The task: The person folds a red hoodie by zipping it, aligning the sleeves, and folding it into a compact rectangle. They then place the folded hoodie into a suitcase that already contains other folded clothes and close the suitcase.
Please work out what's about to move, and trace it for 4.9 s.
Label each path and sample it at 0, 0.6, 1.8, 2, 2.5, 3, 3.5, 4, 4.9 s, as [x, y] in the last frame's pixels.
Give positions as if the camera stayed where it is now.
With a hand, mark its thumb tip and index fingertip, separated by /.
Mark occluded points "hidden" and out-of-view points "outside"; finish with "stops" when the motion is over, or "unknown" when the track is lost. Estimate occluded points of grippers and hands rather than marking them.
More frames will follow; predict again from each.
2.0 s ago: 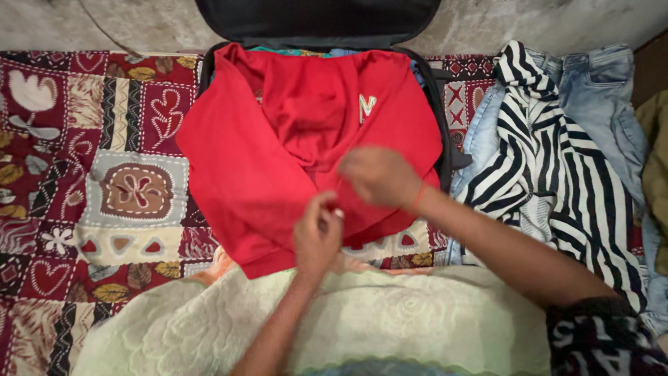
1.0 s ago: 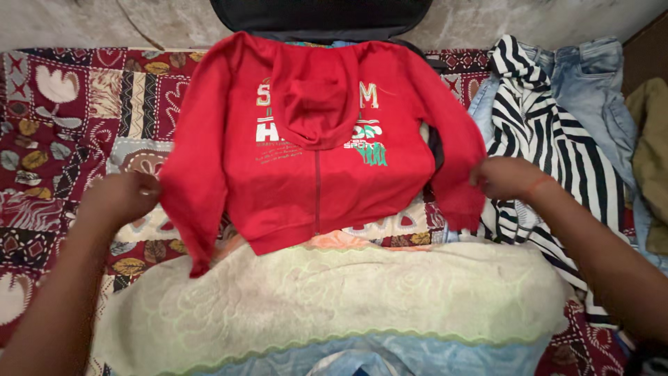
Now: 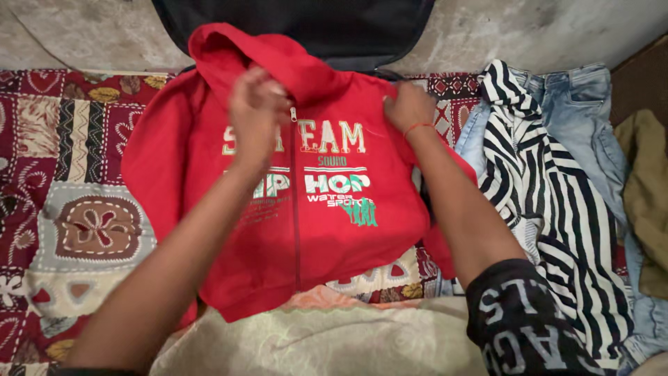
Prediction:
red zip-up hoodie: [295, 172] [258, 220] outside outside [279, 292] [290, 146] [288, 161] [292, 164] [310, 165]
left hand: [276, 91]/[263, 73] [259, 229]/[255, 216] outside outside [143, 199]/[167, 183] [180, 48]/[164, 34] [171, 118]/[187, 123] [135, 141]/[110, 120] [294, 246]/[300, 204]
right hand: [385, 96]/[397, 84] [334, 148]/[324, 140] [394, 344]/[396, 323] [548, 257]/[519, 187] [393, 181]/[379, 151] [373, 72]/[385, 56] [389, 161]/[378, 165] [430, 142]/[422, 146] [458, 98]/[461, 91]

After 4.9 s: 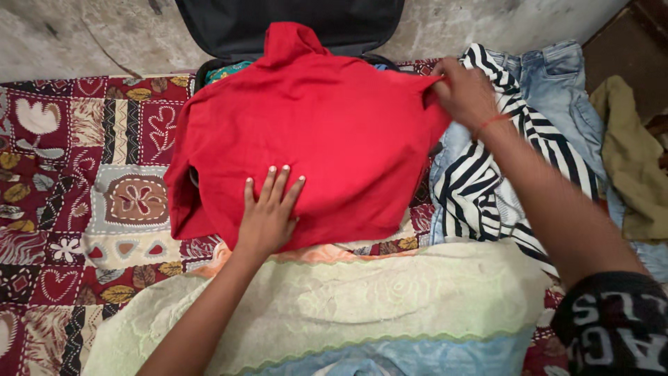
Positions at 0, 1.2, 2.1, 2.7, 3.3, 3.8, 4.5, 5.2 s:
red zip-up hoodie: [308, 144] [300, 154] [299, 166] [303, 168] [302, 166] [302, 165] [296, 160] [296, 154]
left hand: [296, 218]/[299, 178] [259, 67]/[256, 60] [223, 90]/[226, 69] [241, 104]/[232, 90] [220, 91]/[213, 77] [213, 93]/[203, 65] [372, 213]/[378, 199] [397, 232]/[405, 221]
right hand: [436, 80]/[440, 74] [351, 65]/[355, 67] [333, 114]/[325, 109] [342, 85]/[339, 73] [371, 99]/[380, 86] [424, 85]/[429, 78] [438, 136]/[423, 154] [460, 137]/[466, 128]

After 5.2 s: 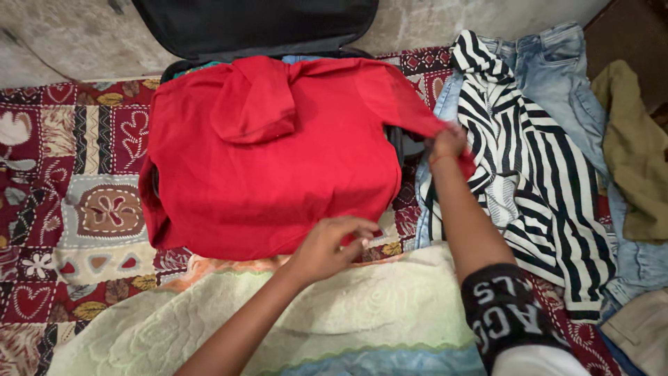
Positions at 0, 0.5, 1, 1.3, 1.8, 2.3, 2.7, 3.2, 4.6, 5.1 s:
red zip-up hoodie: [273, 157] [267, 157] [264, 160] [265, 164] [264, 159] [287, 154] [262, 153] [261, 156] [277, 181] [276, 179]
left hand: [365, 241]/[373, 229] [287, 82]/[321, 82] [263, 185]/[270, 172] [272, 226]/[276, 213] [131, 182]/[135, 185] [120, 190]/[96, 197] outside [214, 223]/[224, 206] [190, 240]/[198, 229] [215, 277]/[203, 273]
right hand: [440, 132]/[446, 123] [360, 135]/[347, 137] [361, 150]/[360, 146] [371, 152]/[379, 138] [349, 139]/[350, 135] [194, 265]/[189, 258] [190, 251]/[186, 247] [313, 204]/[292, 207] [365, 214]/[362, 215] [376, 219]/[365, 223]

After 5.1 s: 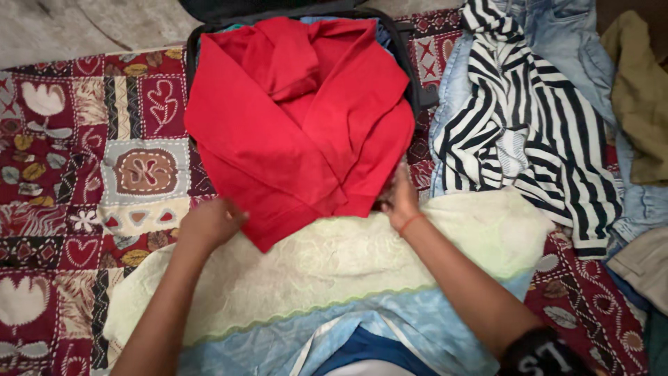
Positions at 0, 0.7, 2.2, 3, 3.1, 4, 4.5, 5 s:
red zip-up hoodie: [300, 127] [292, 121] [272, 135] [270, 134] [268, 131] [255, 135] [250, 136] [255, 116]
left hand: [245, 218]/[233, 216] [385, 197]/[383, 173] [327, 236]/[328, 219] [312, 223]/[313, 224] [292, 219]/[290, 216] [242, 204]/[215, 189] [240, 211]/[213, 187] [243, 220]/[224, 184]
right hand: [395, 167]/[384, 173] [407, 105]/[407, 105] [312, 11]/[327, 19] [286, 47]/[290, 41] [284, 40]/[288, 35] [158, 69]/[169, 58] [168, 77]/[181, 69] [236, 18]/[228, 22]

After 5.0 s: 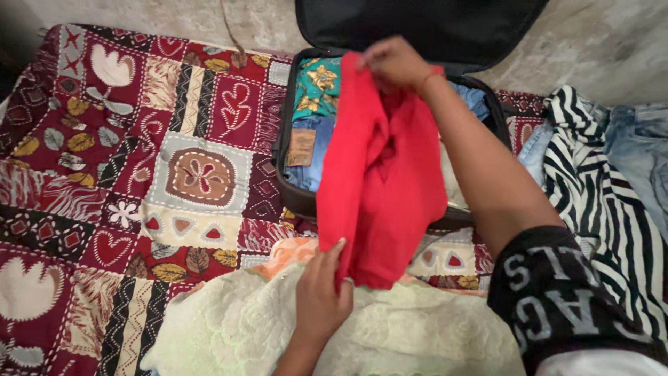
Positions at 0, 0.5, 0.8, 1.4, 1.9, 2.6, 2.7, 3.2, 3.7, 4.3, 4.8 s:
red zip-up hoodie: [376, 172] [382, 178] [387, 178] [388, 180] [381, 175] [382, 177] [385, 181] [406, 198] [420, 200] [421, 150] [404, 148]
left hand: [345, 281]/[341, 242] [360, 289]/[350, 244] [355, 292]/[363, 253] [350, 268]/[344, 251] [364, 273]/[357, 247] [343, 255]/[329, 236] [343, 256]/[338, 243] [352, 293]/[341, 251] [345, 282]/[366, 266] [368, 140]/[367, 140] [370, 147]/[359, 144]
right hand: [372, 69]/[363, 70] [349, 99]/[362, 96] [374, 105]/[385, 94] [419, 94]/[437, 73] [370, 111]/[384, 91] [407, 254]/[407, 238] [397, 258]/[397, 235] [438, 286]/[456, 252] [472, 282]/[469, 274] [475, 169]/[470, 154] [436, 168]/[439, 150]

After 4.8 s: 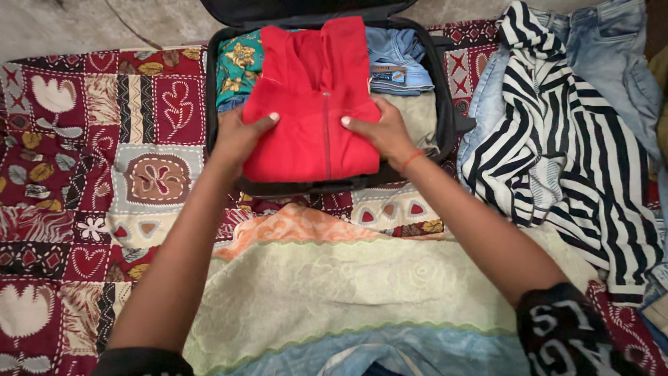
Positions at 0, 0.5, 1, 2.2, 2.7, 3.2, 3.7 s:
red zip-up hoodie: [313, 108] [314, 95] [308, 106] [304, 150] [310, 164] [306, 160] [296, 168]
left hand: [275, 114]/[269, 114] [274, 114]/[248, 103] [272, 43]/[249, 45] [232, 178]/[234, 168] [249, 213]/[255, 198] [264, 211]/[285, 198] [299, 184]/[268, 165]
right hand: [347, 122]/[354, 102] [349, 115]/[353, 99] [337, 41]/[345, 35] [364, 150]/[356, 118] [367, 205]/[355, 168] [307, 139]/[303, 94] [293, 146]/[285, 104]

